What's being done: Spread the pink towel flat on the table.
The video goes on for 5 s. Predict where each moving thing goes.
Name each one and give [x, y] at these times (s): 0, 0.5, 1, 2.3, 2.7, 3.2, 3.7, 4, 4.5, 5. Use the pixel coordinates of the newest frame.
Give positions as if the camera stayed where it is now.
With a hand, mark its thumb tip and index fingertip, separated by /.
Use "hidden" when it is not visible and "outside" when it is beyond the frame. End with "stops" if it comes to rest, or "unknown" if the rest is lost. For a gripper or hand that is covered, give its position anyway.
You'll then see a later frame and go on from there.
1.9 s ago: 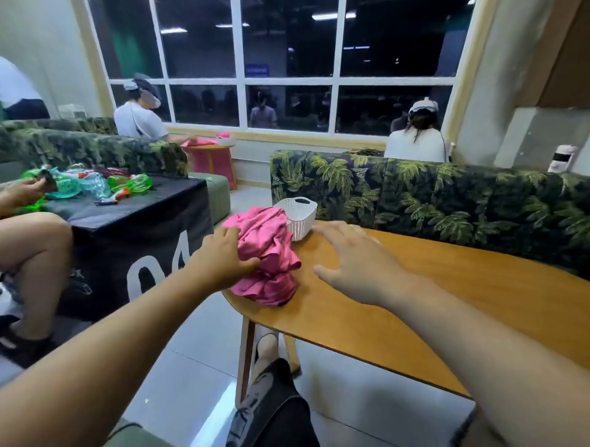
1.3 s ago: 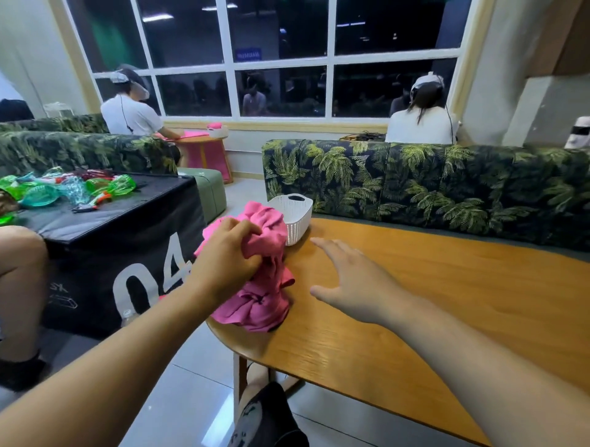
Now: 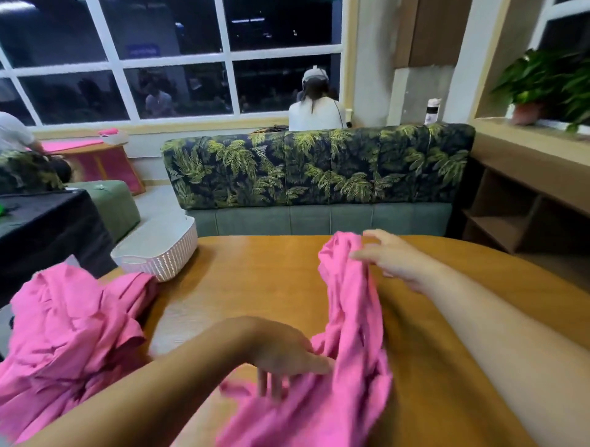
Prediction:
pink towel: [343, 359] [387, 381] [388, 373] [364, 374] [357, 372] [350, 367] [362, 354] [342, 327] [337, 310] [342, 291]
left hand: [333, 360]/[303, 370] [350, 345]/[352, 361] [370, 317]/[364, 316] [317, 316]/[302, 325] [349, 335]/[338, 300] [339, 305]/[330, 299] [349, 319]/[330, 335] [325, 294]/[320, 284] [316, 281]/[311, 272] [321, 262]/[317, 250]
right hand: [349, 251]/[355, 234] [371, 298]/[368, 298] [367, 305]/[375, 300] [404, 292]/[436, 256] [408, 342]/[399, 303] [394, 283]/[403, 248] [395, 298]/[380, 278] [378, 190]/[369, 188] [366, 214]/[359, 211] [349, 254]/[346, 243]

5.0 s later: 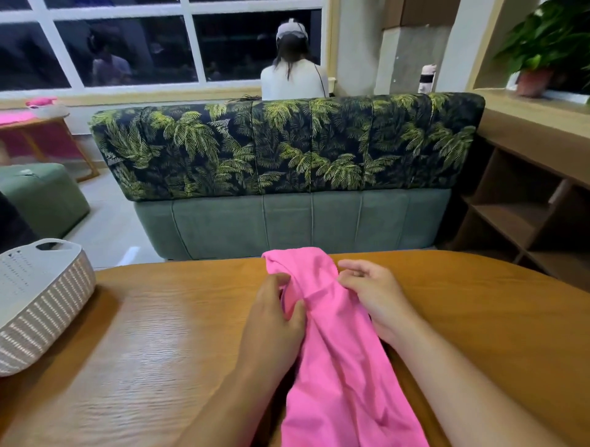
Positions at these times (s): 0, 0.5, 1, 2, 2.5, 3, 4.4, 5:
pink towel: [332, 346] [317, 353] [321, 348] [310, 339] [317, 330] [315, 336] [304, 348] [304, 346]
left hand: [299, 302]/[292, 281] [285, 273]/[301, 281] [287, 282]/[299, 292] [235, 264]/[237, 255] [231, 232]/[228, 238] [158, 258]/[142, 257] [300, 299]/[295, 277] [298, 298]/[294, 278]
right hand: [340, 283]/[336, 265] [309, 311]/[298, 262] [325, 294]/[330, 261] [365, 275]/[355, 265] [382, 263]/[375, 267] [403, 258]/[390, 254] [394, 272]/[398, 268] [408, 266]/[420, 284]

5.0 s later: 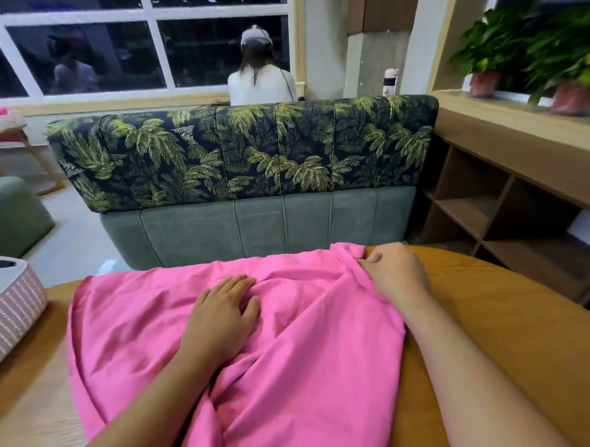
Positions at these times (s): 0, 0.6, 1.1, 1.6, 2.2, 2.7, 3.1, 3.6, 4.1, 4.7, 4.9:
pink towel: [263, 346] [257, 350] [260, 344] [256, 367] outside outside outside outside outside outside outside
left hand: [255, 299]/[254, 281] [220, 298]/[213, 276] [225, 298]/[220, 277] [217, 309]/[218, 289] outside outside outside outside outside outside outside
right hand: [361, 261]/[371, 278] [398, 243]/[397, 239] [400, 227]/[390, 205] [381, 320]/[385, 288] outside/[386, 422] outside outside/[538, 433] outside/[523, 431] outside/[581, 412] outside outside

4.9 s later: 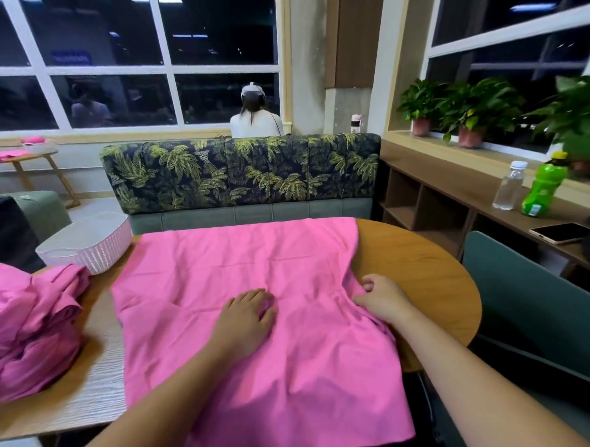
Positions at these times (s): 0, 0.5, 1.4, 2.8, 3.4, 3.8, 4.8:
pink towel: [263, 313] [262, 311] [277, 314] [289, 270] [293, 275] [298, 289] [289, 293]
left hand: [274, 307]/[272, 297] [272, 308]/[271, 298] [273, 309]/[270, 299] [265, 252]/[253, 240] [255, 257]/[254, 261] [214, 282]/[186, 297] unknown
right hand: [353, 302]/[361, 285] [370, 278]/[373, 284] [435, 283]/[413, 269] [335, 240]/[342, 230] [292, 271]/[294, 256] [292, 280]/[295, 263] [293, 280]/[295, 263]

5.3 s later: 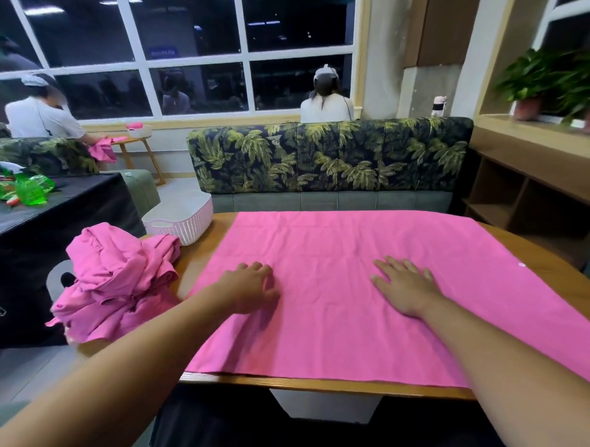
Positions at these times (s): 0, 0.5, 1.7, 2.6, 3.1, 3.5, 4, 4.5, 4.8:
pink towel: [360, 286] [356, 275] [364, 275] [363, 268] [350, 265] [349, 260] [344, 260] [349, 260] [351, 263]
left hand: [280, 290]/[270, 276] [278, 276]/[271, 260] [331, 272]/[319, 257] [355, 246]/[345, 239] [283, 228]/[276, 218] [321, 222]/[317, 213] [306, 213]/[297, 206] [315, 220]/[306, 210] [313, 219]/[304, 211]
right hand: [374, 274]/[376, 256] [364, 267]/[367, 252] [418, 279]/[419, 261] [411, 228]/[405, 222] [379, 229]/[380, 218] [379, 229]/[379, 218] [369, 226]/[370, 216] [415, 217]/[425, 208] [430, 216]/[436, 208]

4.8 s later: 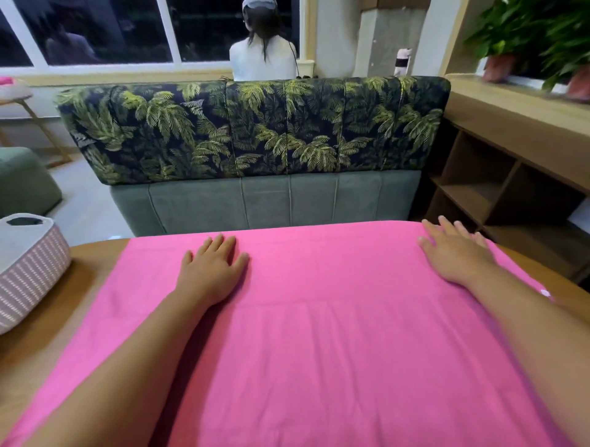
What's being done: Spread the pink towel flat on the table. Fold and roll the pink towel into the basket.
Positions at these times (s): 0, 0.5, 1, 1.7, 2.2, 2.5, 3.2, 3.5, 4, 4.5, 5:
pink towel: [309, 318] [320, 368] [338, 428] outside outside outside outside outside outside outside outside
left hand: [246, 252]/[233, 234] [143, 345]/[126, 315] outside/[148, 424] outside outside outside outside outside outside/[190, 444] outside unknown
right hand: [421, 237]/[426, 220] [383, 343]/[394, 296] outside/[475, 407] outside outside outside outside outside outside/[470, 432] outside unknown

